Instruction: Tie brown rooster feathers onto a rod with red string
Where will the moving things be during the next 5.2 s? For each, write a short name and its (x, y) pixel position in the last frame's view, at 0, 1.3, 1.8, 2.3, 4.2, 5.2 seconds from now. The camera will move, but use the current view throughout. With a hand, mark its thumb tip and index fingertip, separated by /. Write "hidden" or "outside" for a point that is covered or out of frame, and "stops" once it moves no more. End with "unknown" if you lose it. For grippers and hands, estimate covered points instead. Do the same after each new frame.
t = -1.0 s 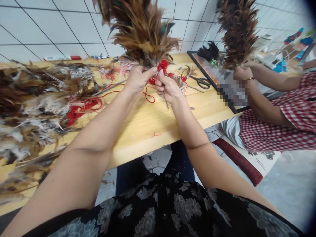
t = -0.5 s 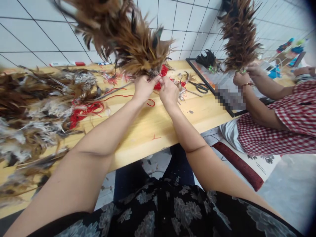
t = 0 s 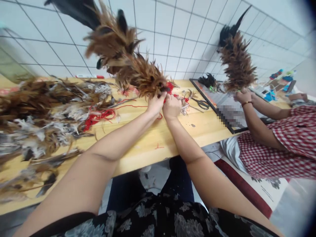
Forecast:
brown rooster feather duster on a rod: (123, 58) (171, 36) hidden hidden (177, 42) (177, 58)
red string: (162, 105) (169, 101) stops
left hand: (165, 91)/(166, 94) (170, 85)/(167, 90) unknown
right hand: (167, 96)/(165, 98) (176, 101)/(177, 98) (169, 104)/(170, 101) (165, 104)/(167, 101) (171, 96)/(171, 96) unknown

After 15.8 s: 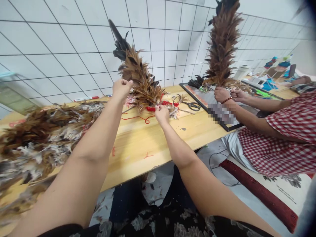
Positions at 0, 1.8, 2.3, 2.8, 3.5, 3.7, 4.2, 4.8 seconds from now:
brown rooster feather duster on a rod: (137, 74) (159, 64) (141, 58) (118, 65) (120, 62) (122, 61) (118, 68) (115, 78)
red string: (149, 115) (150, 110) (131, 117) stops
left hand: (132, 82)/(129, 86) (157, 107)/(158, 105) (139, 84)/(138, 87) (136, 88)/(134, 85) (142, 89)/(133, 76) (138, 85)/(132, 82) (126, 81)/(123, 77) (119, 83)/(119, 85)
right hand: (157, 106)/(156, 109) (164, 98)/(164, 104) (157, 100)/(160, 107) (151, 108)/(153, 111) (155, 107)/(156, 110) (157, 107)/(157, 110) (155, 109)/(155, 110) (153, 110)/(155, 110)

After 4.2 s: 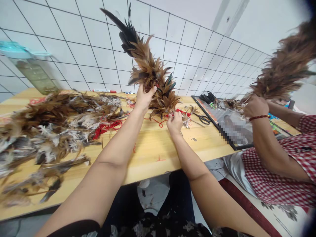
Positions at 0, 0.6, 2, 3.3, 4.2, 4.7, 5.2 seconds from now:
brown rooster feather duster on a rod: (151, 72) (143, 80) (166, 76) (151, 72) (166, 84) (180, 80) (181, 80)
red string: (161, 120) (161, 120) (161, 120) (161, 120) (161, 120) (170, 119) (170, 118)
left hand: (158, 86)/(152, 81) (145, 85)/(144, 87) (162, 98)/(158, 101) (131, 68)/(139, 70) (150, 89)/(150, 90) (175, 114)/(172, 116) unknown
right hand: (171, 115)/(170, 116) (168, 116)/(169, 116) (176, 112)/(175, 115) (166, 111)/(170, 117) (170, 114)/(172, 118) (176, 111)/(176, 116) (177, 106)/(175, 115)

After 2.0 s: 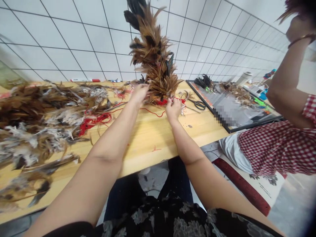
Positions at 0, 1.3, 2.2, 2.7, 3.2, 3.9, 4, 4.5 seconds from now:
brown rooster feather duster on a rod: (155, 56) (134, 50) (155, 66) (170, 60) (172, 60) (164, 61) (165, 61) (170, 58)
red string: (161, 109) (161, 109) (161, 109) (160, 106) (160, 105) (160, 103) (160, 103) (163, 101)
left hand: (152, 84)/(149, 88) (107, 46)/(119, 48) (137, 74)/(137, 75) (168, 101)/(165, 104) unknown
right hand: (169, 99)/(169, 102) (158, 99)/(163, 105) (163, 101)/(165, 106) (170, 98)/(169, 103) (170, 92)/(168, 102) (168, 96)/(169, 102) (168, 96)/(169, 102) (166, 94)/(168, 102)

